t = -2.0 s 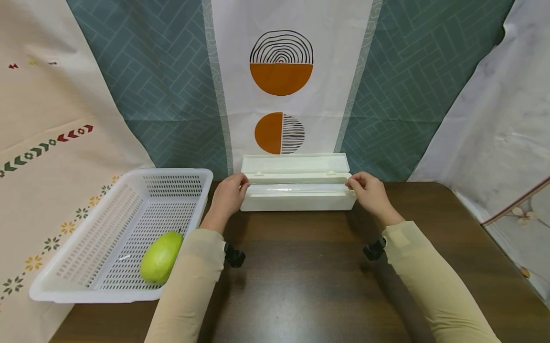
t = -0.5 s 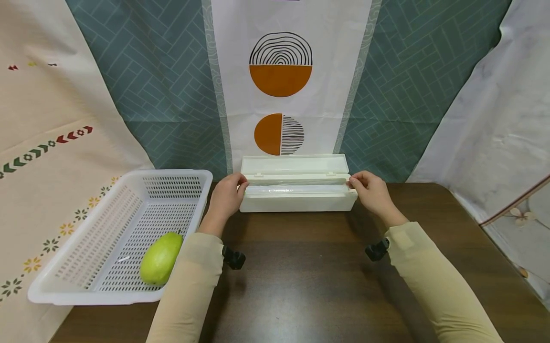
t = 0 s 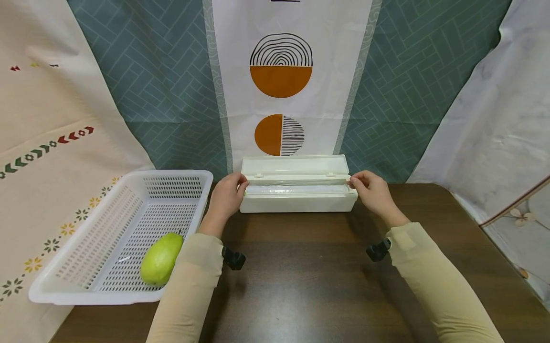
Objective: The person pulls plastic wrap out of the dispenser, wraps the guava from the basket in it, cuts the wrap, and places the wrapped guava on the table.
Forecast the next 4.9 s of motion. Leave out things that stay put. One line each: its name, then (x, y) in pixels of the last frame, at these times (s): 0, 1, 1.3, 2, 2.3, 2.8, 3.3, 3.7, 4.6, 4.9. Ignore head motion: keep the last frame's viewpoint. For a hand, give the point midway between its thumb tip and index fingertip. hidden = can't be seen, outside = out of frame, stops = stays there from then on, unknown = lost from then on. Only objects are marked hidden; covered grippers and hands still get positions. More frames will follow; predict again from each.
left hand: (244, 183) (243, 181) (243, 181) (244, 179) (243, 178) (242, 177) (241, 177) (239, 176) stops

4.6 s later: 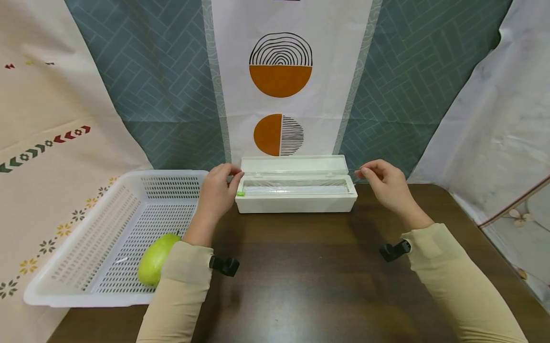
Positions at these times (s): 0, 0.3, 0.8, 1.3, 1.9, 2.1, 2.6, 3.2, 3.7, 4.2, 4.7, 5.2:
clear plastic wrap: (297, 181) (298, 181) (298, 181) (298, 180) (298, 179) (298, 179) (299, 178) (298, 178) (298, 181) (299, 191) (300, 200) (300, 209)
left hand: (238, 173) (238, 173) (237, 173) (237, 172) (235, 172) (235, 171) (235, 170) (234, 170) (233, 175) (235, 190) (238, 201) (240, 218)
right hand: (359, 170) (360, 169) (362, 168) (363, 167) (364, 166) (365, 165) (367, 164) (370, 163) (373, 167) (370, 179) (367, 193) (365, 208)

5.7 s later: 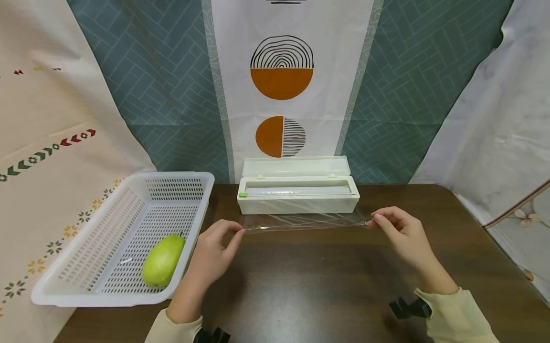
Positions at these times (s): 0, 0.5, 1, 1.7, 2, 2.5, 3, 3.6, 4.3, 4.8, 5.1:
clear plastic wrap: (302, 215) (302, 222) (301, 225) (300, 230) (301, 233) stops
left hand: (239, 232) (240, 246) (243, 255) (245, 263) (245, 264) (240, 258) (231, 247) (215, 238) (192, 234) (177, 233) (170, 231)
right hand: (372, 218) (371, 233) (367, 239) (362, 258) (359, 264) (357, 267) stops

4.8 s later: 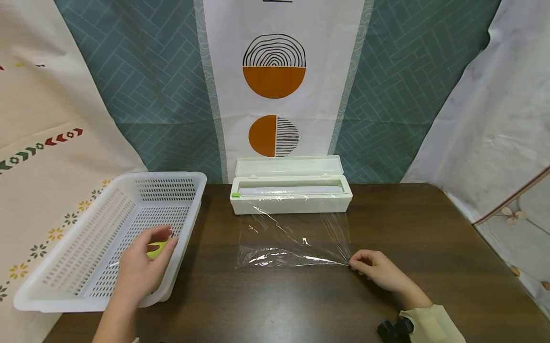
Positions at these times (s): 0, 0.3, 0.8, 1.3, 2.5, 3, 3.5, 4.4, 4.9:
green guava: (156, 252) (156, 252) (156, 252) (156, 252) (155, 264) (156, 264) (154, 257) (150, 240) (143, 235)
left hand: (169, 234) (161, 233) (153, 232) (149, 236) (152, 250) (152, 250) (149, 245) (144, 230) (145, 221)

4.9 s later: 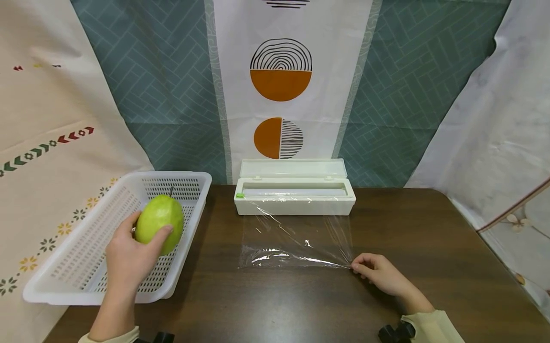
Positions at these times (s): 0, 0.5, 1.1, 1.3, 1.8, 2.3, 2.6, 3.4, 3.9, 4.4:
clear plastic wrap: (296, 237) (296, 237) (296, 237) (296, 237) (296, 236) (296, 236) (296, 236) (297, 237) (303, 239) (316, 242)
green guava: (160, 225) (177, 224) (201, 225) (210, 226) (228, 225) (243, 225) (252, 224) (273, 224) (284, 226) (297, 231)
left hand: (151, 218) (165, 216) (195, 218) (203, 220) (223, 220) (239, 221) (249, 221) (271, 223) (282, 227) (295, 233)

